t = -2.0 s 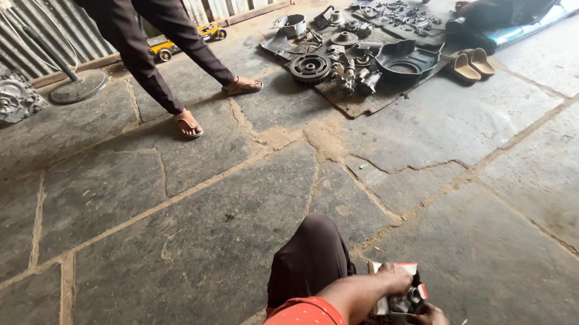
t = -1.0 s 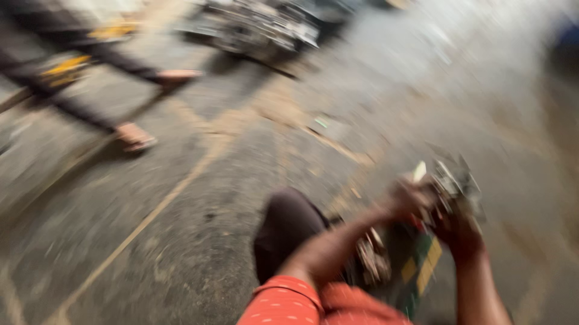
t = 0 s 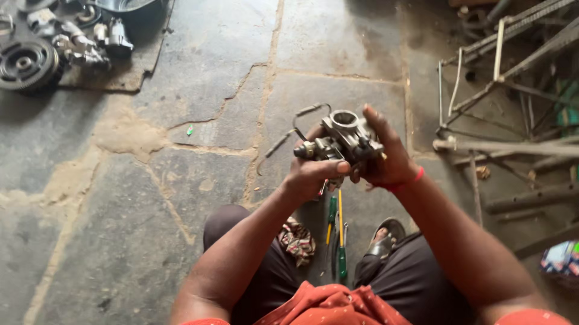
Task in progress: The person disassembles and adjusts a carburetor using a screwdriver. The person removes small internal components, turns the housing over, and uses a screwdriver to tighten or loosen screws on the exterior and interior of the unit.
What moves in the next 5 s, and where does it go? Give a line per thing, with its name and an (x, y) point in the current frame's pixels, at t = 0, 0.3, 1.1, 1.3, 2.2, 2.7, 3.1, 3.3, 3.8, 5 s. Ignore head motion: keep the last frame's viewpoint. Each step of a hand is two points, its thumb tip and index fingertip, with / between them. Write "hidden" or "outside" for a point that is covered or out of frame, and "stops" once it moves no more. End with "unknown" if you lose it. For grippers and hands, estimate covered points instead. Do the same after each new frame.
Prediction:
metal carburetor: (342, 142) (331, 151) (328, 174) (331, 176) (335, 176) (340, 192) (342, 199) (344, 201) (337, 193) (300, 144)
small black rubber cap: hidden hidden (371, 189) (376, 194) (381, 200) (371, 212) hidden hidden hidden hidden
left hand: (345, 168)/(349, 128) (335, 163)/(339, 145) (346, 186)/(321, 151) (346, 193)/(325, 153) (347, 194)/(334, 153) (347, 202)/(348, 202) (351, 210)/(340, 181) (350, 215)/(341, 180) (341, 202)/(326, 190) (269, 134)/(297, 133)
right hand: (371, 110)/(332, 130) (378, 136)/(368, 141) (353, 190)/(367, 189) (351, 189)/(358, 195) (362, 197)/(365, 209) (364, 213)/(370, 192) (362, 226)/(367, 213) (362, 230)/(366, 218) (369, 218)/(381, 215) (385, 227)/(381, 223)

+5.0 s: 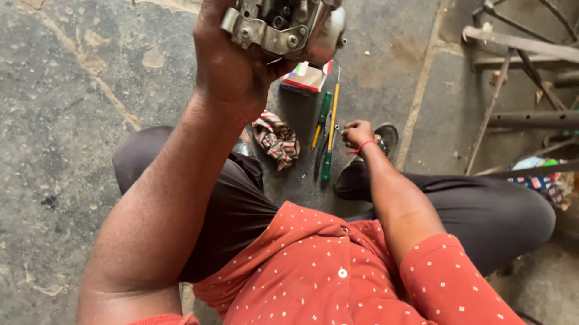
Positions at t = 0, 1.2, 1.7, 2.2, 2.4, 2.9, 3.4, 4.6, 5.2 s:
metal carburetor: (285, 25) outside outside (330, 79) (327, 74) (318, 71) (319, 71) (325, 79) (325, 81)
long yellow screwdriver with green handle: (332, 126) (346, 79) (575, 13) (520, 141) (519, 118) (512, 98) (515, 91) stops
left hand: outside outside outside (303, 48)/(315, 54) (298, 46)/(310, 49) (290, 43)/(305, 48) (291, 41)/(308, 45) (300, 47)/(325, 47) (302, 48)/(329, 44)
right hand: (344, 128)/(339, 121) (343, 94)/(352, 90) outside outside outside outside outside outside outside

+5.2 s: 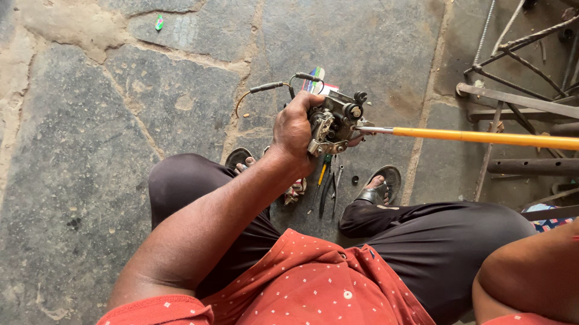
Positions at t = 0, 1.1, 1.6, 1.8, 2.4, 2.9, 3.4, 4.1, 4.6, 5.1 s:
metal carburetor: (335, 122) (310, 104) (322, 101) (319, 101) (313, 87) (293, 75) (293, 81) (293, 79) (290, 78) (281, 72)
long yellow screwdriver with green handle: (489, 138) (465, 176) (470, 166) (472, 162) (479, 147) (474, 103) (465, 141) hidden hidden hidden
left hand: (318, 97)/(338, 96) (287, 84)/(294, 95) (300, 83)/(304, 89) (297, 81)/(302, 86) (287, 75)/(294, 78) (267, 68)/(270, 68) (265, 69)/(272, 66) (265, 65)/(271, 68) (264, 64)/(269, 70) (256, 56)/(262, 61)

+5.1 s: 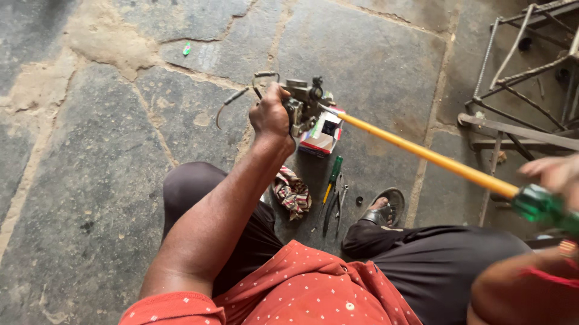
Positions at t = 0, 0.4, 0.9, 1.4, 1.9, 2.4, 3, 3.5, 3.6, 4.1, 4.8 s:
metal carburetor: (303, 103) (227, 52) (247, 67) (279, 93) (289, 97) (292, 100) (300, 100) (308, 105) (307, 105) (311, 109) (317, 113)
long yellow screwdriver with green handle: hidden hidden (352, 165) (351, 190) (354, 191) (354, 193) (359, 201) (361, 208) (363, 209) (362, 211) (358, 214)
left hand: (282, 89)/(287, 93) (205, 35)/(212, 37) (227, 47)/(233, 47) (267, 74)/(271, 78) (281, 80)/(280, 79) (283, 84)/(281, 77) (295, 86)/(293, 85) (304, 91)/(301, 87) (305, 92)/(303, 90) (309, 97)/(306, 95) (313, 101)/(310, 96)

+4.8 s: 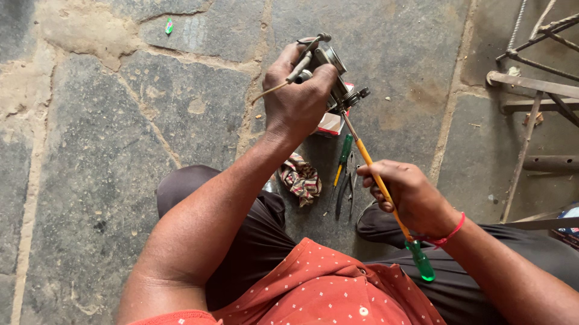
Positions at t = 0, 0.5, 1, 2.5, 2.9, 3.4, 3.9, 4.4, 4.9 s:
metal carburetor: (332, 79) (333, 83) (336, 87) (339, 84) (343, 87) (343, 100) (353, 108) (362, 116) (361, 114)
long yellow screwdriver with green handle: (385, 194) (387, 201) (392, 207) (394, 204) (391, 198) (402, 228) (434, 209) (424, 155) (410, 147)
left hand: (327, 65)/(323, 56) (331, 65)/(326, 55) (334, 70)/(331, 70) (340, 68)/(340, 61) (344, 72)/(341, 69) (340, 85)/(339, 83) (340, 87)/(343, 91) (355, 92)/(355, 90) (353, 96)/(350, 89)
right hand: (377, 168)/(364, 177) (371, 175)/(375, 179) (382, 161)/(363, 182) (374, 160)/(373, 171) (378, 159)/(370, 167) (366, 171)/(362, 170) (398, 151)/(403, 160) (377, 143)/(388, 132) (377, 138)/(387, 137)

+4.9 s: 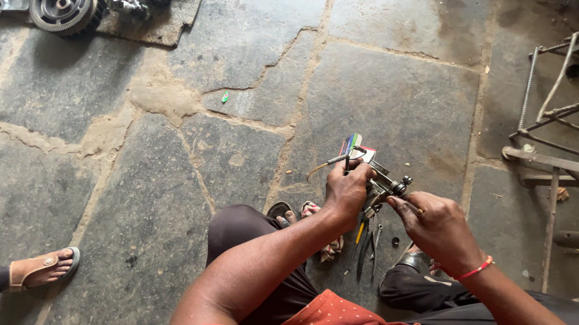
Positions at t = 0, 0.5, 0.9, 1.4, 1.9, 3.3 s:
metal carburetor: (378, 185) (380, 187) (378, 185) (377, 193) (369, 193) (376, 198)
long yellow screwdriver with green handle: (422, 213) (432, 212) (425, 208) (426, 222) (452, 217) (426, 212)
left hand: (370, 170)/(368, 166) (371, 170)/(369, 166) (368, 170)/(369, 167) (367, 177)/(367, 169) (359, 174)/(360, 172) (367, 182)/(366, 175)
right hand: (392, 204)/(401, 205) (392, 206)/(403, 203) (392, 204)/(402, 203) (392, 210)/(399, 206) (420, 202)/(429, 205) (386, 208)/(397, 192)

